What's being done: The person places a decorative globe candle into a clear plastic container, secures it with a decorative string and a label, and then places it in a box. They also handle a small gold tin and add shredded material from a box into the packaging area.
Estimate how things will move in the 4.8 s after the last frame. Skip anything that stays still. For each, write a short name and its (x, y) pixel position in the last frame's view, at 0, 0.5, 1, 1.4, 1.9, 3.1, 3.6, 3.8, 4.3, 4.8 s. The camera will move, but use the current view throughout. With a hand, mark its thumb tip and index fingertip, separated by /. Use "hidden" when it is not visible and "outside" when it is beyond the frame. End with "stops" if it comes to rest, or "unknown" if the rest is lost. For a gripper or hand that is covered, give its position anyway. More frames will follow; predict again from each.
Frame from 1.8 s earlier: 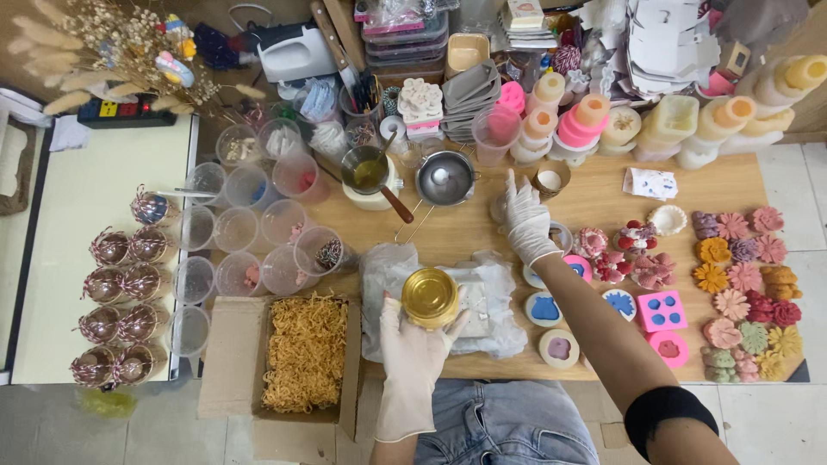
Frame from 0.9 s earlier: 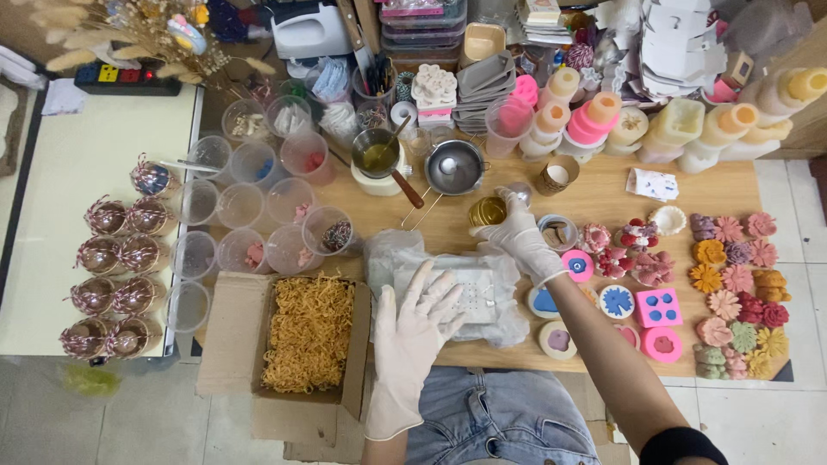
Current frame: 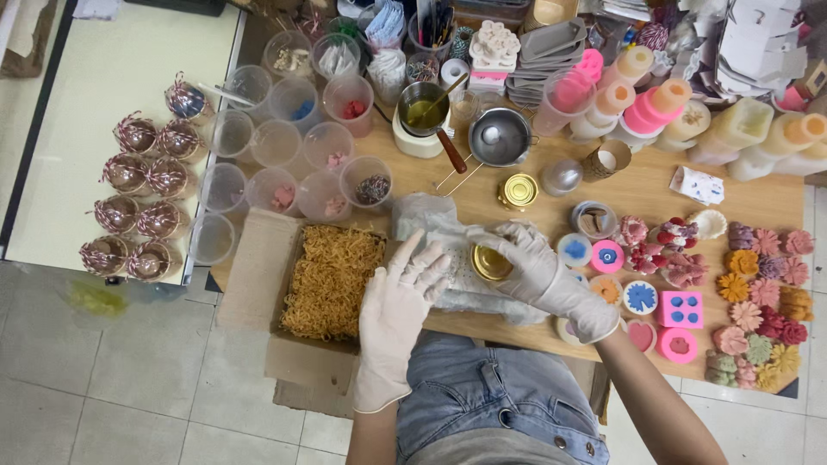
gold round base: (492, 260) (464, 270) stops
tuft of shredded paper: hidden hidden hidden (317, 285) (316, 290) (413, 209) (334, 282) (371, 251) (480, 246) (476, 259)
left hand: (375, 269)/(420, 237) (278, 306)/(304, 272) (343, 293)/(321, 259) (302, 275)/(309, 269) (298, 297)/(275, 274) (274, 304)/(273, 294) (367, 309)/(325, 242) (331, 289)/(329, 269) (288, 304)/(282, 269) (432, 309)/(426, 282)
right hand: (494, 288)/(480, 229) (469, 303)/(456, 244) (461, 272)/(507, 245) (457, 277)/(469, 247) (340, 302)/(332, 272) (440, 212)/(433, 195) (366, 272)/(354, 255) (403, 250)/(394, 231) (514, 253)/(506, 232) (502, 262)/(497, 246)

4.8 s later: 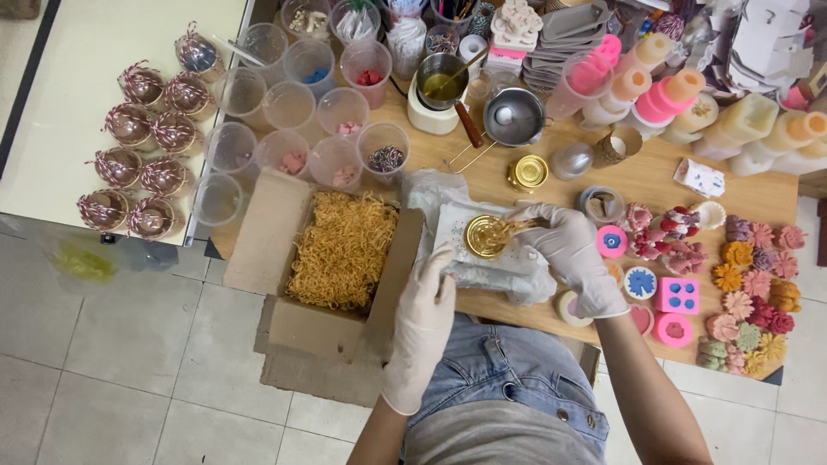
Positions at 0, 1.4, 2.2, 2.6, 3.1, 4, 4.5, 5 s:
left hand: (449, 278)/(445, 250) (485, 238)/(494, 217) (476, 241)/(474, 219) (487, 241)/(488, 226) (647, 361)/(636, 321) (662, 187)/(643, 174) (719, 167)/(671, 146) (651, 193)/(637, 165)
right hand: (517, 237)/(513, 221) (502, 238)/(507, 227) (516, 242)/(520, 220) (512, 239)/(515, 224) (682, 219)/(647, 188) (612, 309)/(657, 264) (646, 292)/(671, 275) (747, 324)/(753, 317)

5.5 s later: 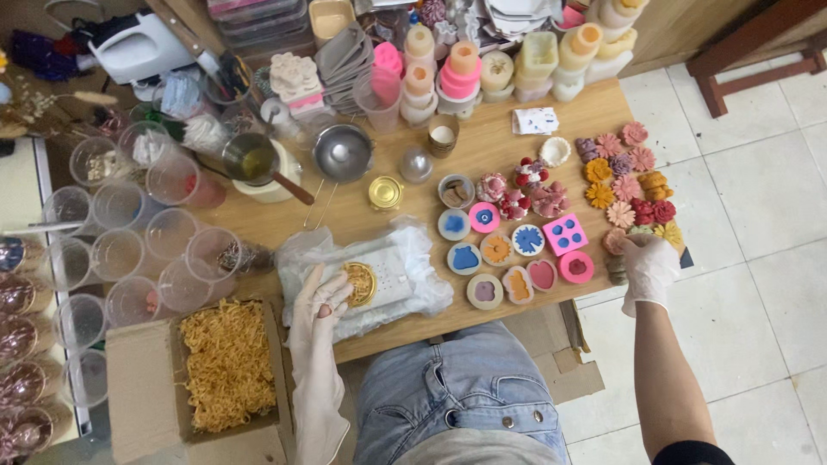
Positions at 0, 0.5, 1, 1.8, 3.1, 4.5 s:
pink flower candle: (616, 240) (500, 236) (456, 245) (614, 242) hidden (579, 257)
orange flower candle: (600, 195) (600, 195) (600, 195) (600, 195) (600, 186) (332, 293)
left hand: (329, 304)/(317, 268) (318, 323)/(299, 299) (329, 338)/(315, 317) (402, 307)/(397, 283) (430, 295)/(422, 271) (298, 352)/(281, 331)
right hand: (621, 240)/(629, 239) (503, 242)/(503, 230) (465, 251)/(468, 235) (619, 240)/(623, 241) (603, 186)/(613, 187) (341, 295)/(341, 279)

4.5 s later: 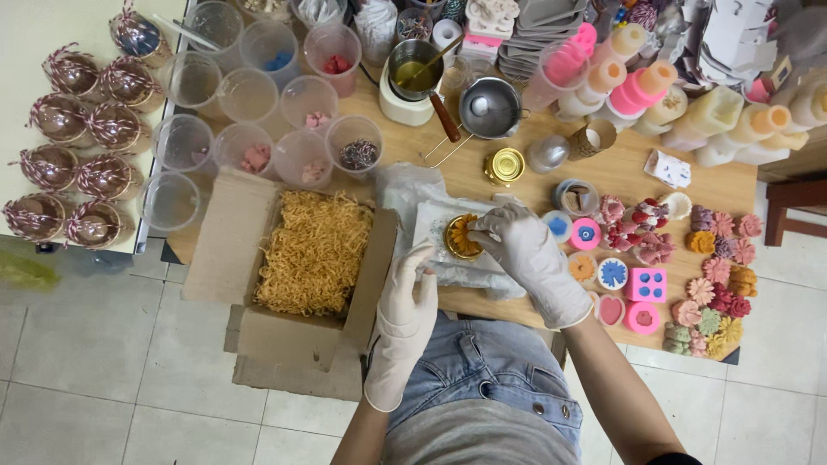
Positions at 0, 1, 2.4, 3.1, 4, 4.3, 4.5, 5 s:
orange flower candle: (465, 234) (468, 236) (470, 243) (469, 238) (477, 238) (483, 236) stops
left hand: (429, 274)/(426, 247) (470, 252)/(466, 212) (470, 252)/(475, 214) (471, 253)/(478, 216) (473, 254)/(477, 213) (479, 250)/(480, 227) (481, 244)/(477, 227) (482, 238)/(483, 231)
right hand: (475, 240)/(482, 225) (483, 251)/(483, 227) (486, 249)/(478, 232) (475, 242)/(481, 231) (475, 250)/(481, 228) (505, 242)/(513, 228) (559, 224)/(569, 218) (581, 210)/(593, 204)

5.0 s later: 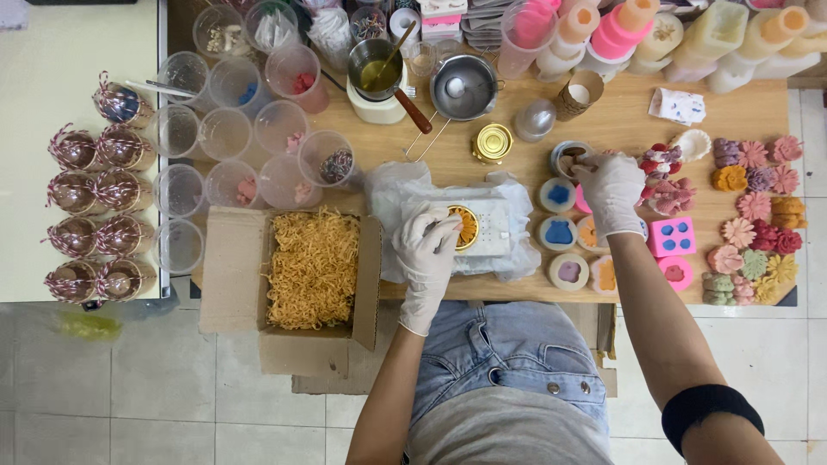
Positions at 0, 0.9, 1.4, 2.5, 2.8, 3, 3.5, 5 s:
round brown label: (578, 169) (512, 205) (469, 233) stops
stack of clear plastic domes: (534, 119) (534, 119) (534, 119) (529, 119) (532, 120) (539, 114) (510, 216) (363, 282)
left hand: (458, 228)/(456, 222) (467, 257)/(432, 208) (464, 253)/(439, 207) (466, 249)/(433, 201) (466, 246)/(435, 199) (468, 250)/(431, 195) (534, 244)/(509, 171) (384, 302)/(341, 247)
right hand: (576, 172)/(588, 163) (525, 214)/(518, 203) (478, 233)/(468, 220) (536, 115)/(531, 93) (536, 117)/(541, 100) (541, 127)/(551, 84) (539, 218)/(526, 180) (442, 253)/(442, 203)

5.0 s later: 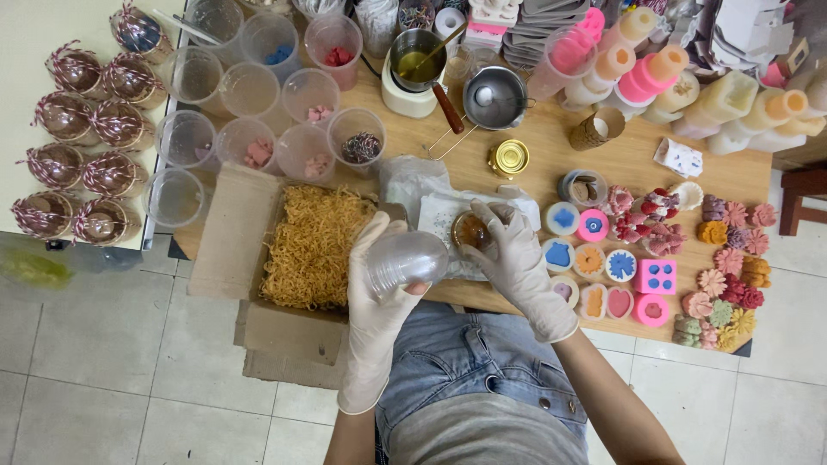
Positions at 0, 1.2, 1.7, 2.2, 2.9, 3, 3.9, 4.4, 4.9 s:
stack of clear plastic domes: (406, 261) (484, 276) (582, 219) (568, 160) (557, 159) stops
striped decorative string: hidden hidden hidden hidden hidden hidden (333, 141) (363, 81) (531, 32)
left hand: (427, 284)/(384, 223) (482, 289)/(456, 234) (529, 286)/(496, 238) (484, 270)/(457, 235) (379, 242)/(360, 216) (383, 250)/(364, 225) (314, 232)/(280, 206) (356, 142)/(358, 130) (342, 138)/(347, 127)
right hand: (465, 251)/(477, 201) (499, 324)/(544, 247) (558, 252)/(595, 200) (558, 169)/(578, 137) (499, 120)/(506, 108) (439, 125)/(440, 117) (340, 122)/(342, 117) (374, 39)/(371, 31) outside

